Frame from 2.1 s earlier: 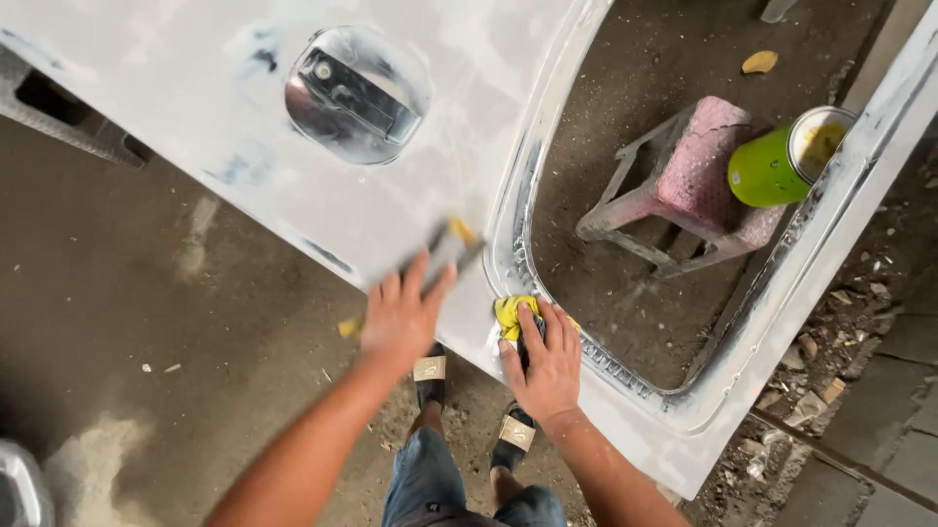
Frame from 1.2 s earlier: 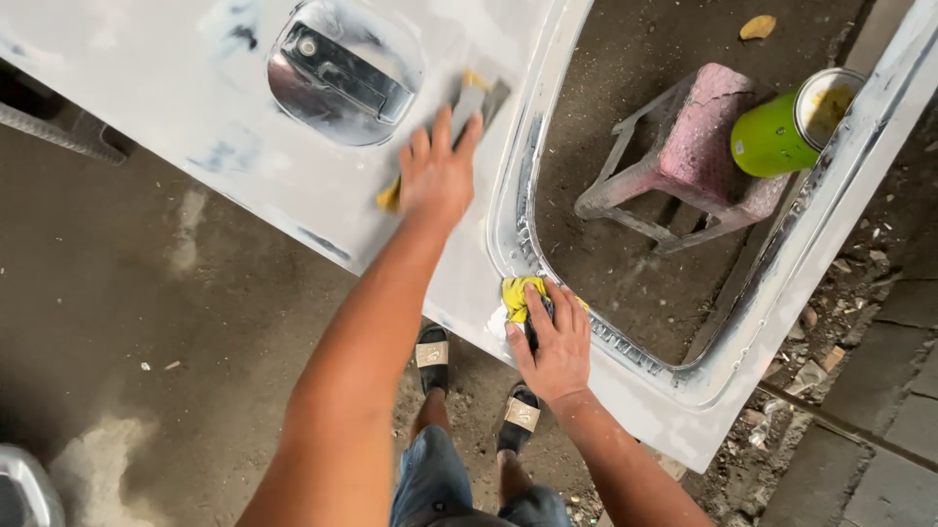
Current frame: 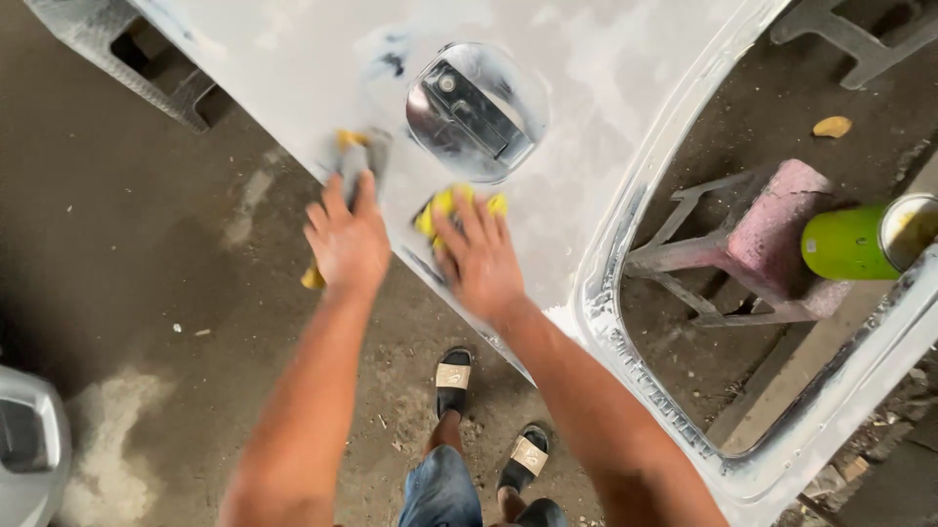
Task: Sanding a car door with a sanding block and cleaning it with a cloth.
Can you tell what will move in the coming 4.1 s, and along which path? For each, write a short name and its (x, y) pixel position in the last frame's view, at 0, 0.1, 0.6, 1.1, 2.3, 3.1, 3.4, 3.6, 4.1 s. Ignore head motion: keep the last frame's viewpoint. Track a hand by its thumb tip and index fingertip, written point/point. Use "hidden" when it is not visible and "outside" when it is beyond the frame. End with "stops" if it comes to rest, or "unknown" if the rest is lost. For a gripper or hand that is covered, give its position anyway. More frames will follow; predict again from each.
gray and yellow sanding block: (342, 205) (326, 184) (391, 211) (439, 321) (488, 352) (528, 276) (537, 293) (595, 438) (548, 348)
yellow cloth: (456, 212) (461, 288) (560, 357) (551, 354) (567, 358) (639, 417) (670, 443) (689, 466) (691, 474)
left hand: (370, 215)/(363, 176) (359, 190)/(344, 149) (406, 234)/(421, 186) (451, 338)/(468, 294) (496, 383)/(526, 342) (536, 294)/(565, 257) (550, 310)/(570, 268) (593, 462)/(624, 423) (565, 361)/(583, 321)
right hand: (439, 252)/(435, 210) (462, 324)/(448, 288) (555, 397)/(558, 358) (546, 389)/(549, 350) (556, 385)/(563, 359) (625, 439)/(638, 420) (652, 466)/(667, 448) (674, 486)/(689, 468) (677, 497)/(694, 476)

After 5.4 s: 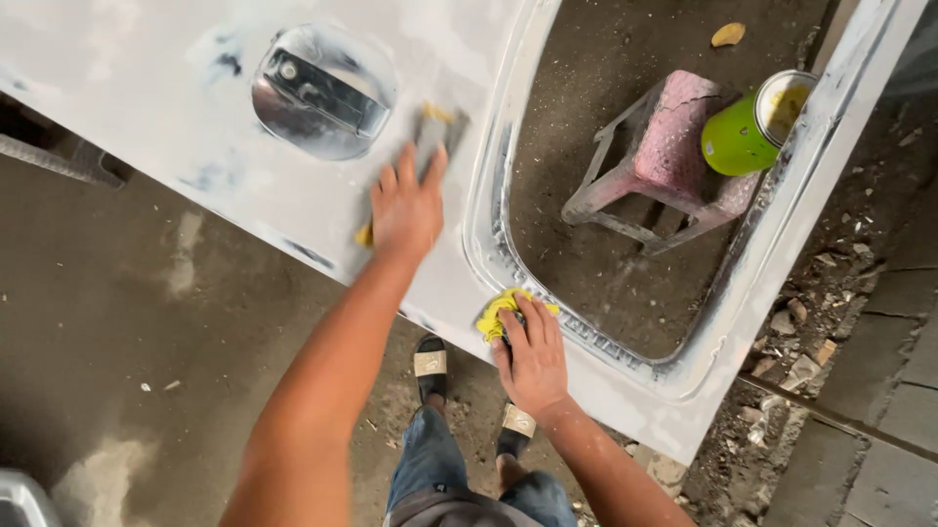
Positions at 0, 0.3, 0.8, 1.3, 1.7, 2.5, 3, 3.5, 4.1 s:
gray and yellow sanding block: (407, 174) (411, 256) (413, 204) (455, 35) (420, 170) (453, 129) (463, 89) outside (478, 4)
yellow cloth: (509, 313) (488, 290) (470, 259) (451, 210) (457, 218) (455, 226) stops
left hand: (431, 190)/(439, 150) (425, 281)/(449, 245) (425, 228)/(450, 188) (469, 61)/(491, 16) (434, 194)/(457, 164) (459, 155)/(489, 129) (478, 112)/(500, 74) outside (499, 29)/outside
right hand: (499, 346)/(505, 314) (472, 318)/(482, 288) (456, 281)/(467, 254) (439, 237)/(446, 208) (443, 245)/(447, 215) stops

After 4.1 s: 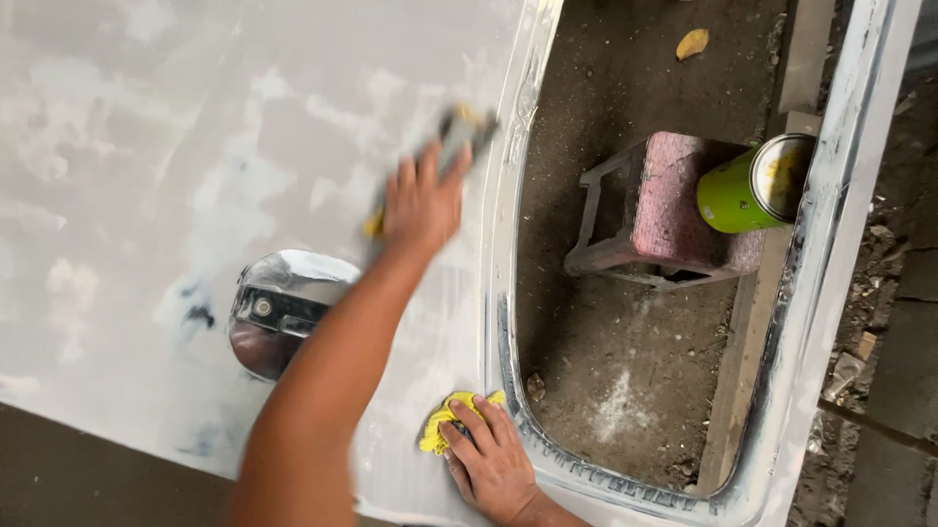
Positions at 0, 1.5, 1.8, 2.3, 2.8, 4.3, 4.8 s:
gray and yellow sanding block: (427, 171) (347, 437) (342, 434) (361, 435) (414, 270) (430, 424) outside
yellow cloth: (456, 420) (418, 239) (430, 65) (455, 468) (449, 474) outside outside
left hand: (455, 191)/(466, 149) (378, 451)/(376, 410) (374, 445)/(369, 407) (390, 451)/(393, 412) (438, 288)/(449, 244) (455, 451)/(471, 408) (391, 526)/(380, 490)
right hand: (451, 452)/(446, 420) (419, 259)/(430, 246) (434, 122)/(423, 81) (474, 520)/(450, 485) (473, 521)/(447, 496) outside outside

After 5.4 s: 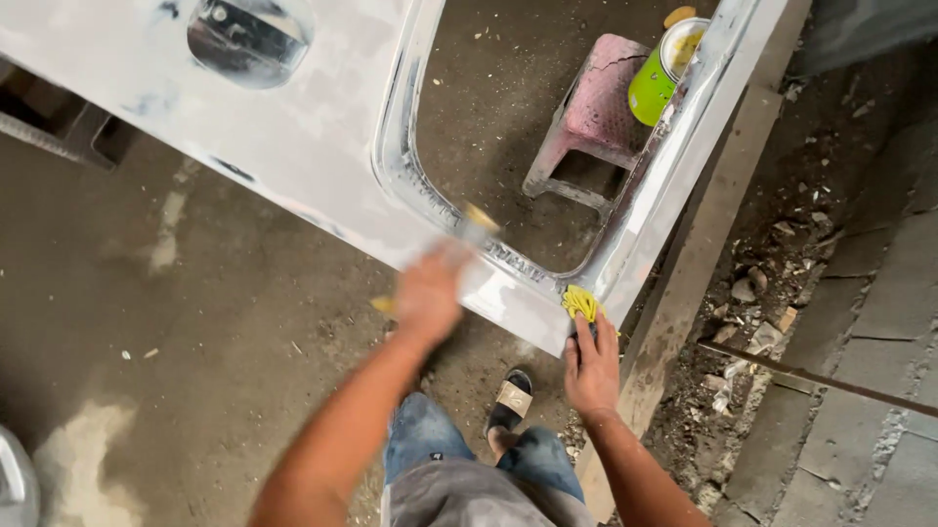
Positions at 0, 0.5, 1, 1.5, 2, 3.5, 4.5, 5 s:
gray and yellow sanding block: (434, 263) (491, 305) (283, 188) (192, 143) (234, 184) (105, 64) (109, 13) (121, 68)
yellow cloth: (582, 305) (588, 307) (541, 289) (302, 129) (316, 179) outside outside outside
left hand: (440, 282)/(467, 245) (494, 328)/(520, 294) (317, 198)/(302, 158) (226, 151)/(209, 111) (252, 209)/(262, 161) (136, 83)/(129, 37) (144, 26)/outside (146, 91)/(144, 46)
right hand: (570, 341)/(579, 315) (575, 345)/(585, 314) (524, 329)/(531, 296) (292, 174)/(289, 139) (318, 226)/(306, 194) (182, 1)/outside outside outside

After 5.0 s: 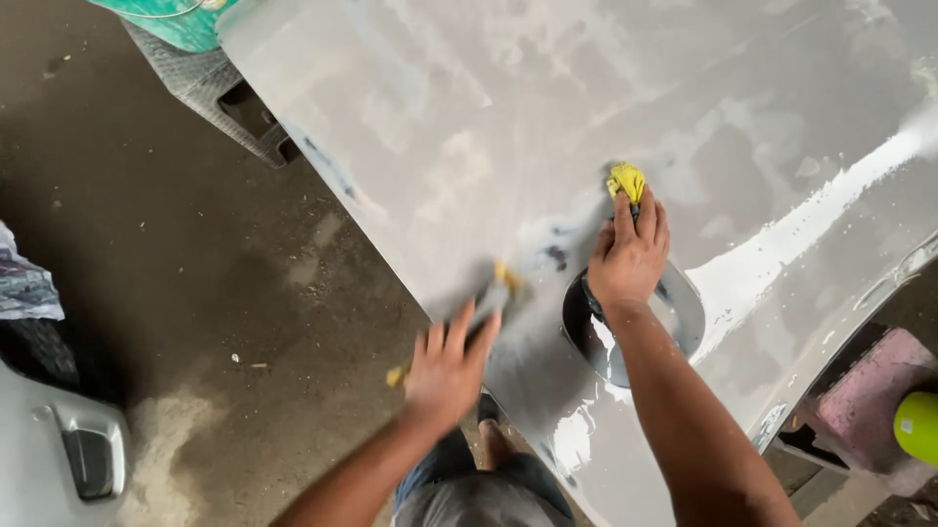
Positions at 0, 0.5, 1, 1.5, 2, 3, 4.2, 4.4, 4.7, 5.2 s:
gray and yellow sanding block: (456, 326) (428, 177) (416, 218) (449, 345) (412, 288) (394, 187) (390, 244) (426, 167) (463, 45) (419, 148)
yellow cloth: (626, 184) (621, 188) (620, 186) (615, 189) (479, 278) (530, 147) (534, 145) (537, 145) (537, 146) (537, 153)
left hand: (471, 358)/(492, 318) (448, 201)/(455, 152) (440, 234)/(448, 192) (462, 374)/(486, 330) (435, 308)/(441, 261) (416, 208)/(429, 162) (396, 274)/(429, 233) (432, 193)/(465, 160) (481, 79)/(497, 36) (423, 178)/(459, 149)
right hand: (612, 229)/(621, 193) (604, 230)/(613, 198) (605, 229)/(612, 197) (604, 233)/(608, 201) (491, 306)/(481, 285) (526, 189)/(533, 157) (526, 188)/(537, 156) (526, 189)/(538, 154) (527, 193)/(536, 160) (520, 197)/(537, 161)

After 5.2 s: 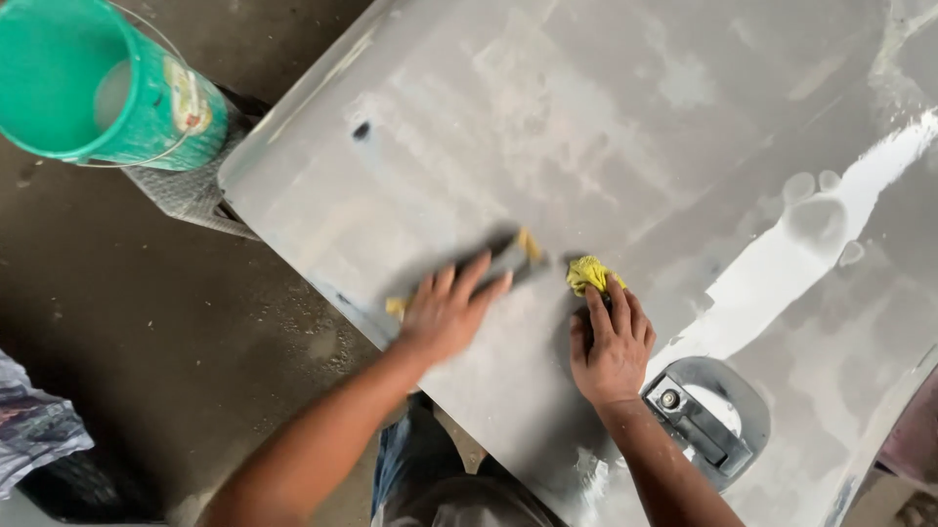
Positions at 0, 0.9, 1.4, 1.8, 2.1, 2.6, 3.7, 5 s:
gray and yellow sanding block: (466, 278) (415, 148) (422, 324) (440, 191) (404, 316) (387, 279) (352, 248) (315, 310)
yellow cloth: (591, 277) (541, 227) (541, 227) (538, 226) (537, 222) (532, 217) (526, 205) (529, 203)
left hand: (474, 306)/(508, 276) (432, 167)/(450, 129) (424, 359)/(463, 326) (456, 224)/(476, 182) (407, 349)/(443, 314) (408, 301)/(420, 262) (367, 273)/(386, 235) (342, 333)/(349, 295)
right hand: (579, 322)/(593, 286) (530, 273)/(540, 236) (529, 274)/(537, 237) (533, 273)/(537, 234) (525, 266)/(533, 232) (519, 260)/(526, 227) (515, 247)/(523, 214) (517, 245)/(526, 214)

